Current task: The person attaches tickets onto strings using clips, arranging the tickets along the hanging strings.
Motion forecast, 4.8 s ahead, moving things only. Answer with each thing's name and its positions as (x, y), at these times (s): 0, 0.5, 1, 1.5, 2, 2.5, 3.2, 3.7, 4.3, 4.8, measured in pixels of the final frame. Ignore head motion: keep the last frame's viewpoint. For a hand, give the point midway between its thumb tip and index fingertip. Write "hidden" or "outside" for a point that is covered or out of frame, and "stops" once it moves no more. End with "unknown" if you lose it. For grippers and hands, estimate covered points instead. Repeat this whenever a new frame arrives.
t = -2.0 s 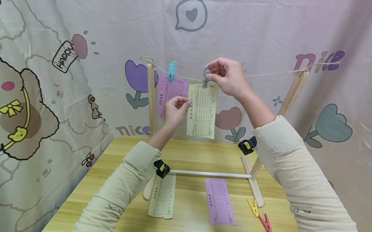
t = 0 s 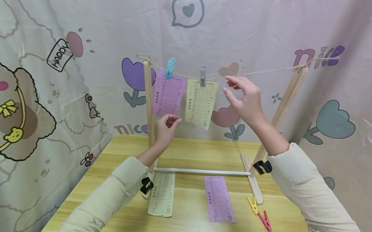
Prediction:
left hand: (176, 119) (173, 127) (169, 142) (170, 155) (167, 170) (161, 177) (161, 190) (164, 194) (167, 197) (166, 190)
right hand: (223, 82) (228, 103) (230, 121) (234, 134) (239, 156) (247, 171) (248, 193) (251, 205) (250, 208) (245, 205)

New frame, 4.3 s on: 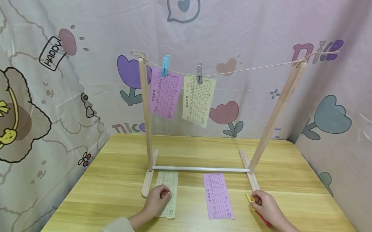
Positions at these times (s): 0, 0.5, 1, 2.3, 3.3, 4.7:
yellow clothespin: (251, 201) (246, 198) (245, 197) (244, 197) (243, 196) (244, 192)
left hand: (166, 196) (165, 189) (165, 192) (161, 185) (162, 186) (162, 189)
right hand: (249, 205) (244, 202) (241, 199) (241, 199) (238, 199) (239, 196)

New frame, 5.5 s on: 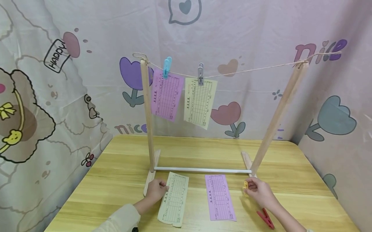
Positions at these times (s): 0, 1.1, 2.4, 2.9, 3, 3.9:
yellow paper ticket: (174, 199) (175, 194) (185, 172) (190, 160) (191, 159) (207, 145)
yellow clothespin: (246, 186) (247, 176) (247, 156) (248, 145) (248, 143) (246, 123)
left hand: (163, 190) (164, 184) (172, 163) (176, 151) (177, 150) (192, 136)
right hand: (242, 190) (245, 178) (246, 156) (247, 144) (247, 143) (246, 122)

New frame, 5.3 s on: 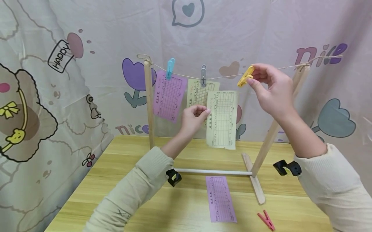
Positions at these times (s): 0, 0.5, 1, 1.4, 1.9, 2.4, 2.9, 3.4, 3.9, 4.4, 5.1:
yellow paper ticket: (222, 120) (228, 116) (233, 112) (236, 111) (237, 111) (237, 110) (237, 109) (233, 105) (233, 103) (236, 103) (236, 103)
yellow clothespin: (246, 76) (241, 66) (240, 61) (241, 62) (242, 67) (241, 73) stops
left hand: (206, 111) (212, 106) (217, 103) (220, 102) (221, 101) (220, 101) (220, 100) (216, 102) (209, 106) (208, 111) (205, 124)
right hand: (248, 72) (241, 60) (239, 54) (241, 56) (243, 60) (242, 65) (238, 69) (237, 68) (238, 67) (245, 65) (247, 92)

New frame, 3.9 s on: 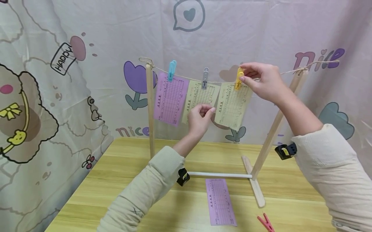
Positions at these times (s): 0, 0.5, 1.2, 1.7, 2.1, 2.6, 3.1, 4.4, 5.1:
left hand: (210, 108) (208, 114) (205, 127) (202, 136) (202, 146) (201, 158) (200, 169) (201, 189) (206, 196)
right hand: (238, 70) (245, 69) (247, 95) (246, 117) (249, 129) (250, 149) (252, 164) (257, 197) (257, 213)

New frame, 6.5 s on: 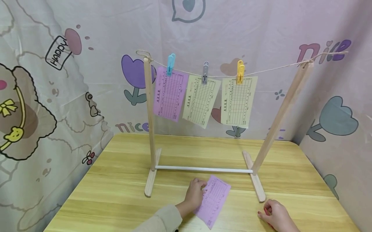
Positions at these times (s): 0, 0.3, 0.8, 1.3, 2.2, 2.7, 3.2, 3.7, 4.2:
purple paper ticket: (212, 201) (209, 201) (206, 201) (206, 201) (206, 202) (205, 203) (206, 201) (208, 195) (210, 186)
red clothespin: (268, 211) (267, 211) (266, 210) (266, 210) (263, 206) (258, 202) (256, 195) (258, 184) (262, 177)
left hand: (202, 191) (200, 191) (204, 192) (203, 193) (202, 192) (199, 190) (201, 187) (201, 180) (201, 173)
right hand: (260, 216) (260, 216) (259, 215) (259, 215) (257, 206) (253, 201) (250, 195) (255, 184) (260, 176)

